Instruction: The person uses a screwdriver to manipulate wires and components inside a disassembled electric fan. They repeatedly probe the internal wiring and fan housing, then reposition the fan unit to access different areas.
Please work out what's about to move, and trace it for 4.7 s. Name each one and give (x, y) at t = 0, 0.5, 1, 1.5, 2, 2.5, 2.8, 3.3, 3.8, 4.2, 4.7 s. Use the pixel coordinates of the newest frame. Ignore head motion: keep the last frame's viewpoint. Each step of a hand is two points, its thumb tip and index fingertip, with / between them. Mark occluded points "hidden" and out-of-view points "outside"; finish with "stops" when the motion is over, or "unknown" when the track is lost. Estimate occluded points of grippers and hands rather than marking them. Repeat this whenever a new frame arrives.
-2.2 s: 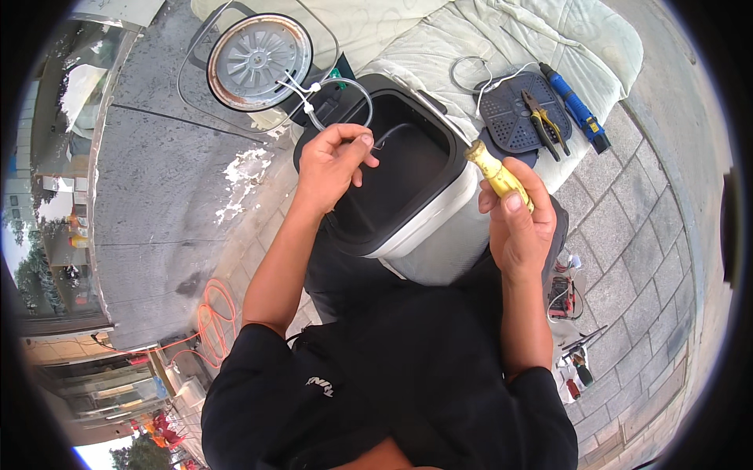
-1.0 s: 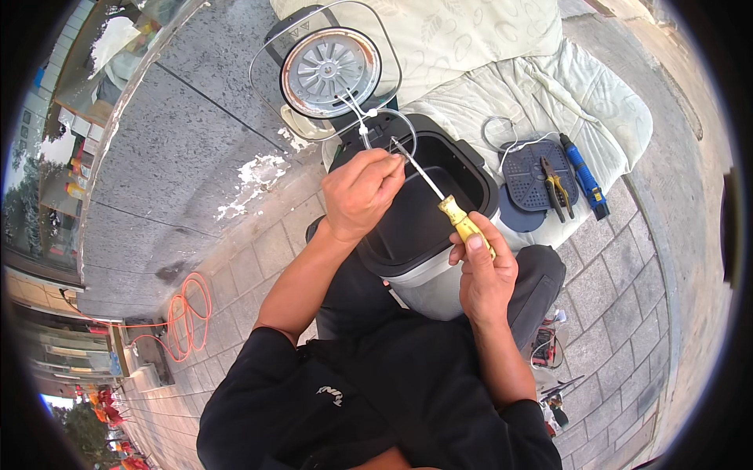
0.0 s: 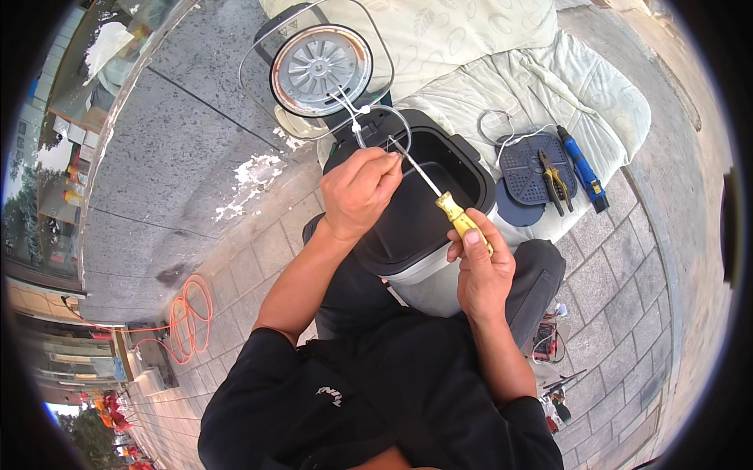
yellow-handled screwdriver: (447, 203) (445, 203) (451, 197) (439, 185) (433, 185) (408, 104) (394, 78) (388, 72) (387, 72) stops
small metal clip with screw: (389, 142) (391, 142) (401, 142) (401, 136) (402, 123) (370, 73) (363, 59) stops
right hand: (471, 234)/(466, 212) (463, 235)/(464, 213) (469, 227)/(470, 207) (451, 214)/(457, 198) (459, 211)/(441, 195) (432, 116)/(418, 116) (414, 83)/(405, 89) (406, 78)/(400, 83) (402, 76)/(397, 83) (396, 78)/(396, 82) (393, 79)/(399, 80)

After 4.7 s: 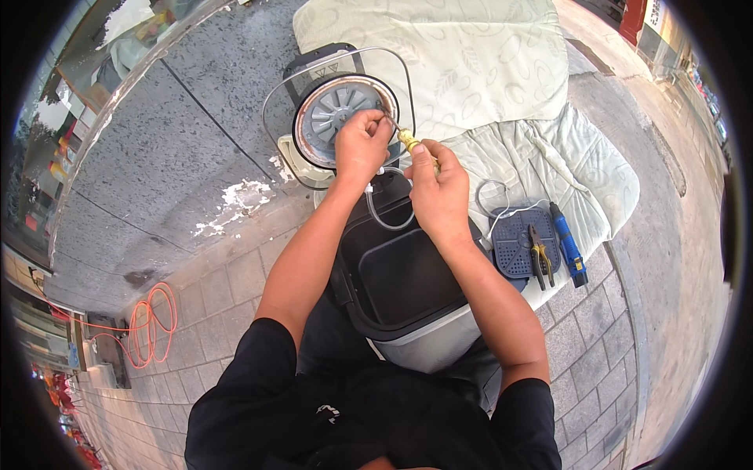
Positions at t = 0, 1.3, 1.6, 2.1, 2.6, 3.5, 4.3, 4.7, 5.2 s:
yellow-handled screwdriver: (406, 136) (405, 126) (405, 125) (406, 126) (406, 124) stops
small metal clip with screw: (386, 116) (384, 110) (384, 109) (385, 110) (383, 109) (376, 103) stops
left hand: (388, 121)/(384, 119) (382, 117)/(378, 113) (381, 116)/(376, 111) (382, 118)/(378, 113) (384, 117)/(379, 114) (310, 156)/(306, 145) (391, 114)/(395, 123) (383, 116)/(381, 118) (370, 115)/(370, 107)
right hand: (417, 149)/(419, 147) (403, 141)/(426, 116) (406, 139)/(425, 116) (408, 141)/(427, 120) (413, 142)/(433, 122) (415, 137)/(427, 118) (416, 128)/(425, 116) (416, 126)/(425, 114) (413, 132)/(423, 114)

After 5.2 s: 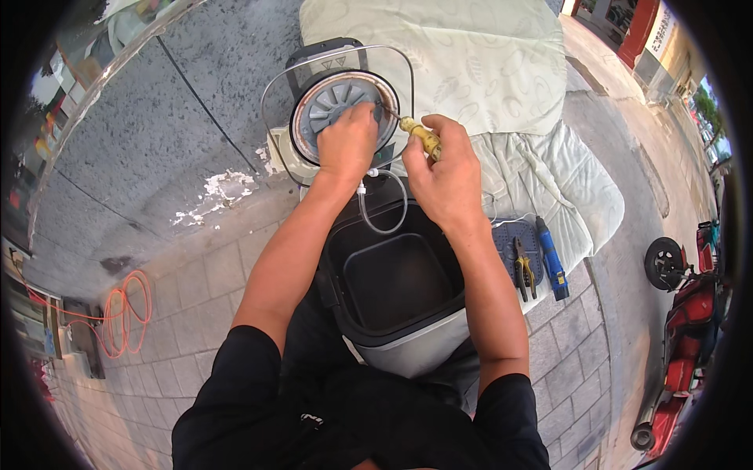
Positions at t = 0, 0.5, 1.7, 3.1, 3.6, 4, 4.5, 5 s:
round fan housing lid with glass frame: (342, 115) (342, 115) (342, 115) (342, 115) (342, 115) (347, 116) (360, 120) hidden
left hand: (369, 116)/(369, 107) (372, 114)/(372, 105) (373, 112)/(372, 106) (344, 137)/(342, 123) (236, 109)/(257, 99) (278, 68)/(331, 75) (335, 59)/(355, 60) unknown
right hand: (416, 139)/(428, 121) (409, 145)/(428, 122) (408, 147)/(427, 125) (407, 149)/(427, 128) (419, 153)/(442, 143) (415, 157)/(439, 146) (421, 168)/(434, 146) (416, 164)/(428, 145)

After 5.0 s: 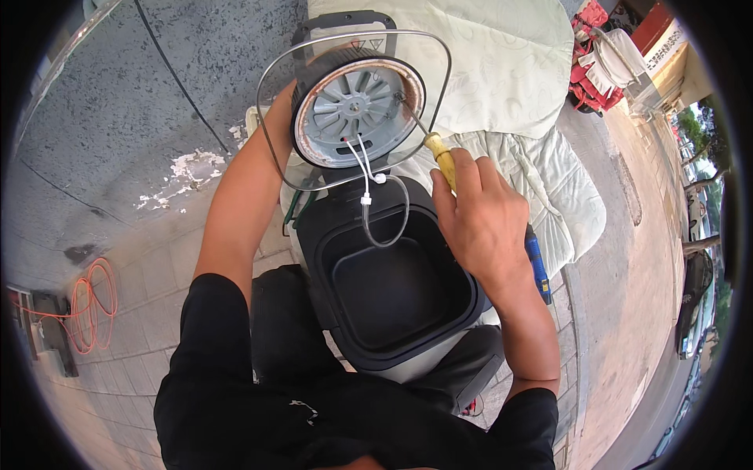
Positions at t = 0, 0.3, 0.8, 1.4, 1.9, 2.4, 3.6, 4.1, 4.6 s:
yellow-handled screwdriver: (434, 142) (435, 146) (440, 141) (436, 140) (473, 167) (537, 183) (569, 206) (542, 211) (459, 162)
round fan housing lid with glass frame: hidden hidden hidden hidden (330, 106) (372, 110) stops
right hand: (440, 177)/(459, 159) (438, 183)/(456, 162) (437, 177)/(460, 156) (435, 174)/(457, 154) (471, 205)/(496, 188) (542, 207)/(538, 198) (570, 234)/(563, 221) (546, 236)/(538, 221) (459, 181)/(461, 178)

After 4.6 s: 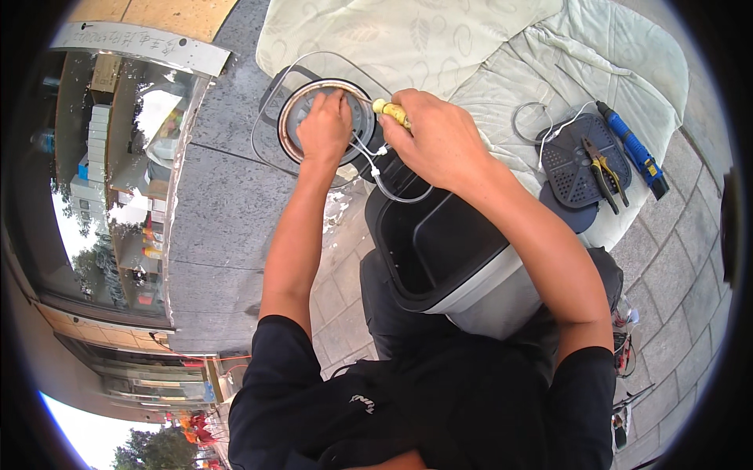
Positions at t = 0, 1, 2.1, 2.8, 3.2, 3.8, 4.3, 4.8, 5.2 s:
yellow-handled screwdriver: (381, 107) (371, 105) (364, 103) (363, 103) (365, 103) (370, 99) stops
left hand: (345, 100)/(341, 93) (344, 100)/(341, 92) (343, 100)/(342, 92) (343, 97)/(342, 94) (345, 96)/(344, 92) (270, 174)/(275, 166) unknown
right hand: (389, 120)/(406, 113) (374, 118)/(392, 111) (390, 128)/(377, 106) (381, 127)/(385, 108) (369, 120)/(388, 107) (385, 118)/(396, 103) (393, 124)/(389, 102) (399, 112)/(384, 92) (398, 113)/(380, 94)

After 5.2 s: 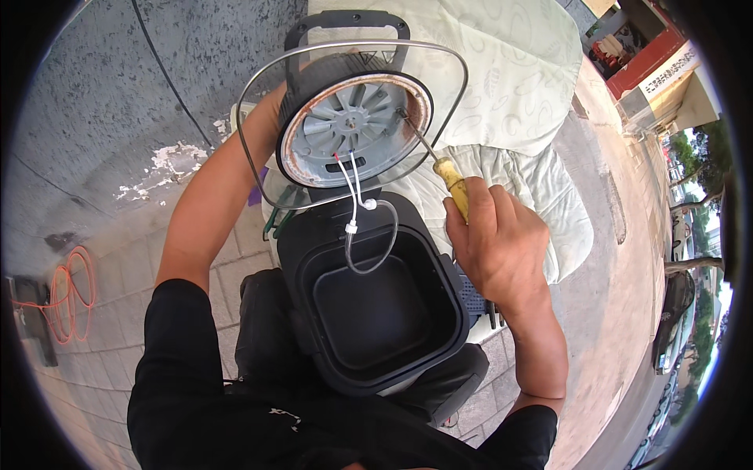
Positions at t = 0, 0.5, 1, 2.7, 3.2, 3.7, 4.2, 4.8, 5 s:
yellow-handled screwdriver: (445, 168) (444, 168) (432, 174) (434, 350) (370, 317) (367, 312) (374, 280) stops
ring-shaped heating element with white wires: (372, 236) (372, 236) (372, 236) (372, 236) (370, 234) (399, 223) (394, 209) (380, 125) (379, 159)
right hand: (456, 205)/(472, 183) (460, 191)/(462, 195) (447, 203)/(466, 192) (436, 326)/(438, 309) (381, 310)/(375, 296) (388, 308)/(388, 301) (394, 203)/(399, 176) (391, 150)/(385, 157) (363, 184)/(358, 168)

